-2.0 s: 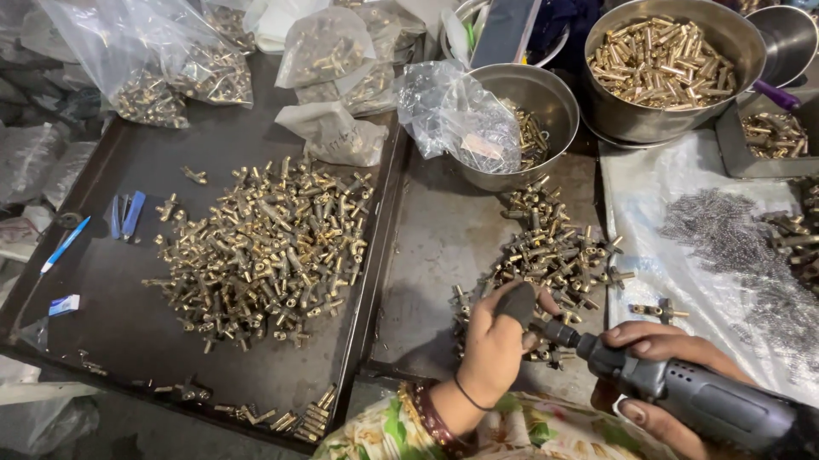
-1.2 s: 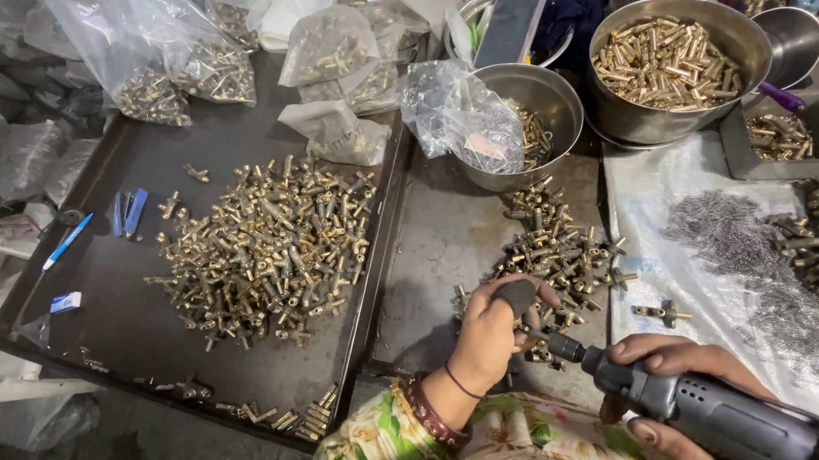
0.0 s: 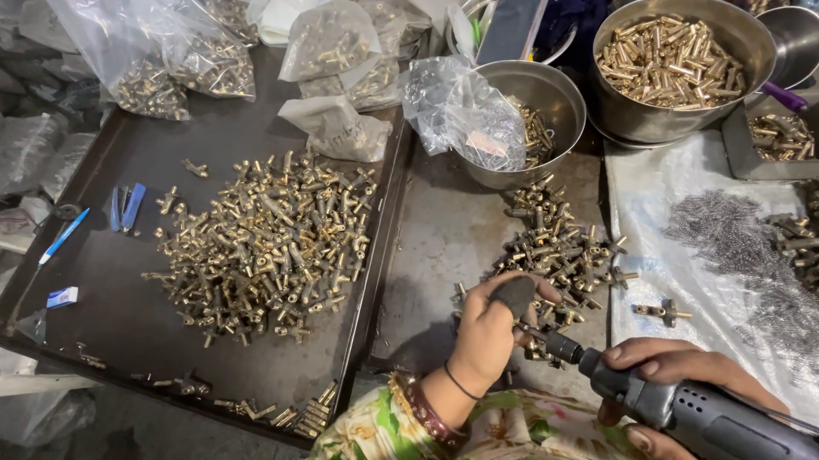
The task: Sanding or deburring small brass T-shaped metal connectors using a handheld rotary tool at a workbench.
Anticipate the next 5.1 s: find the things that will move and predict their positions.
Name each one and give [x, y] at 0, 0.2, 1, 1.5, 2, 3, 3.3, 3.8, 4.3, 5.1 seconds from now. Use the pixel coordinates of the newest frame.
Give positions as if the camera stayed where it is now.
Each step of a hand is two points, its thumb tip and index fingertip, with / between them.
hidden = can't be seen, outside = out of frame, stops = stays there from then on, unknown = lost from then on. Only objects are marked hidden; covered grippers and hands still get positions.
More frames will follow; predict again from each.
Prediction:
black and grey rotary tool: [694, 411] [690, 416] [600, 404] [648, 412] [662, 352] [682, 382] [686, 387] [682, 398] [684, 394] [640, 361]
brass T-shaped connector: [525, 327] [528, 328] [531, 337] [520, 312] [524, 314] [530, 320] [530, 318] [538, 320] [537, 320] [592, 355]
left hand: [518, 288]/[549, 298] [520, 298]/[554, 297] [543, 309]/[562, 332] [523, 280]/[545, 299] [669, 416]/[646, 313] [523, 291]/[546, 310] [527, 270]/[549, 308] [532, 289]/[556, 307] [530, 290]/[551, 310] [632, 408]/[664, 334]
right hand: [630, 413]/[639, 368] [629, 417]/[640, 378] outside/[591, 438] [618, 416]/[608, 386] [607, 371]/[608, 341] [626, 394]/[636, 344] [627, 400]/[641, 354] [630, 405]/[635, 362] [628, 404]/[637, 354] [613, 394]/[619, 373]

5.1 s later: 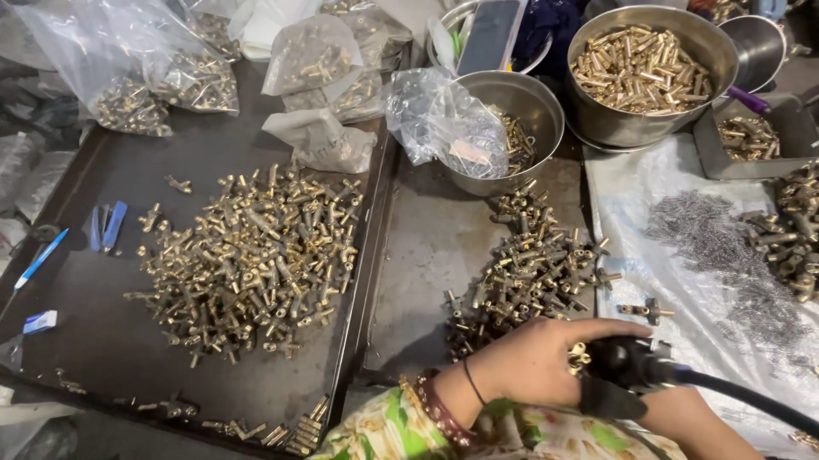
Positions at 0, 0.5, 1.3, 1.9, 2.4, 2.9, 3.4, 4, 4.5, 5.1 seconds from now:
black and grey rotary tool: [624, 362] [600, 350] [659, 389] [671, 392] [652, 418] [653, 393] [644, 396] [664, 391] [656, 404] [662, 384]
brass T-shaped connector: [578, 358] [567, 346] [516, 325] [516, 328] [517, 335] hidden hidden hidden hidden hidden
brass T-shaped connector: [454, 307] [454, 307] [454, 307] [454, 307] [454, 307] [454, 307] [442, 274] [518, 322] [520, 326] hidden
left hand: [618, 409]/[646, 335] [601, 386]/[617, 330] [513, 289]/[536, 318] [508, 284]/[533, 307] [510, 307]/[540, 312] [415, 277]/[407, 270] [448, 272]/[454, 260] [508, 285]/[521, 309] [505, 299]/[529, 299] [394, 253]/[402, 223]
right hand: [601, 395]/[606, 374] [589, 386]/[591, 370] [608, 397]/[616, 355] [615, 402]/[626, 355] [600, 422]/[609, 380] [602, 400]/[616, 358] [598, 406]/[606, 363] [612, 399]/[618, 354] [609, 408]/[618, 368] [610, 395]/[627, 345]

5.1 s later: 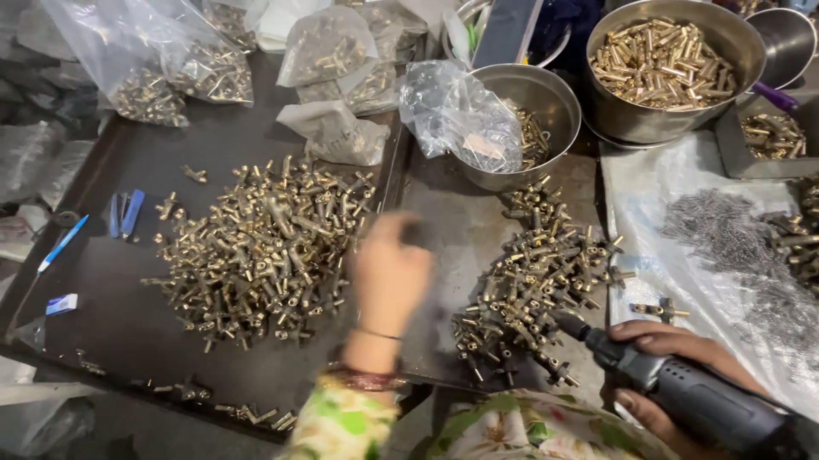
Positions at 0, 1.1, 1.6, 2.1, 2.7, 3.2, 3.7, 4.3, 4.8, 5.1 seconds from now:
black and grey rotary tool: [676, 383] [678, 391] [646, 434] [668, 414] [665, 397] [674, 395] [671, 397] [692, 359] [691, 357] [709, 365]
brass T-shaped connector: hidden hidden hidden hidden [481, 300] [489, 296] [517, 325] [512, 327] [523, 334] hidden
left hand: [405, 247]/[413, 217] [522, 274]/[539, 301] [529, 300]/[546, 315] [481, 278]/[501, 285] [469, 313]/[463, 305] [470, 270]/[486, 272] [518, 293]/[530, 324] [501, 280]/[537, 309] [512, 306]/[536, 305] [420, 284]/[422, 250]
right hand: [621, 393]/[640, 343] [626, 399]/[631, 356] [636, 442]/[621, 405] [648, 414]/[636, 382] [631, 403]/[629, 365] [626, 398]/[635, 357] [623, 405]/[628, 359] [664, 378]/[652, 326] [669, 372]/[653, 322] [677, 382]/[675, 326]

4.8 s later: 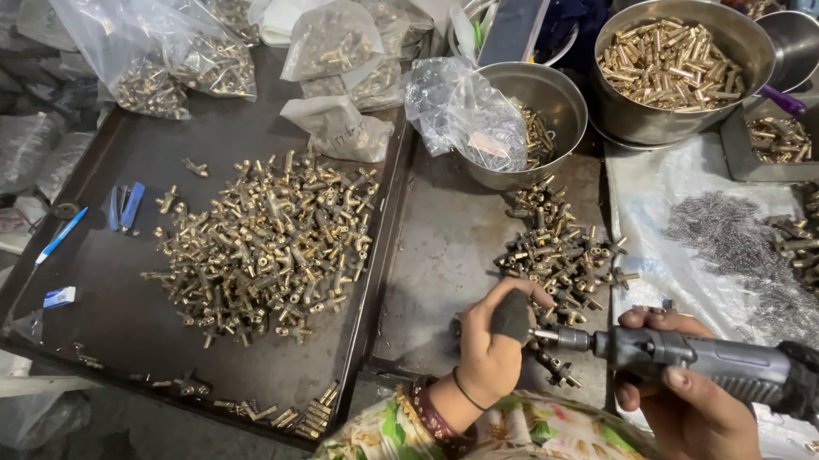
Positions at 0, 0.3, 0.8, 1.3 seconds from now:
black and grey rotary tool: [699, 359] [718, 367] [686, 371] [685, 372]
left hand: [519, 303]/[543, 304] [425, 280]/[428, 245] [473, 340]/[471, 324] [476, 323]/[479, 306]
right hand: [676, 374]/[660, 324] [685, 384]/[683, 327] [647, 394]/[650, 339] [642, 389]/[647, 340]

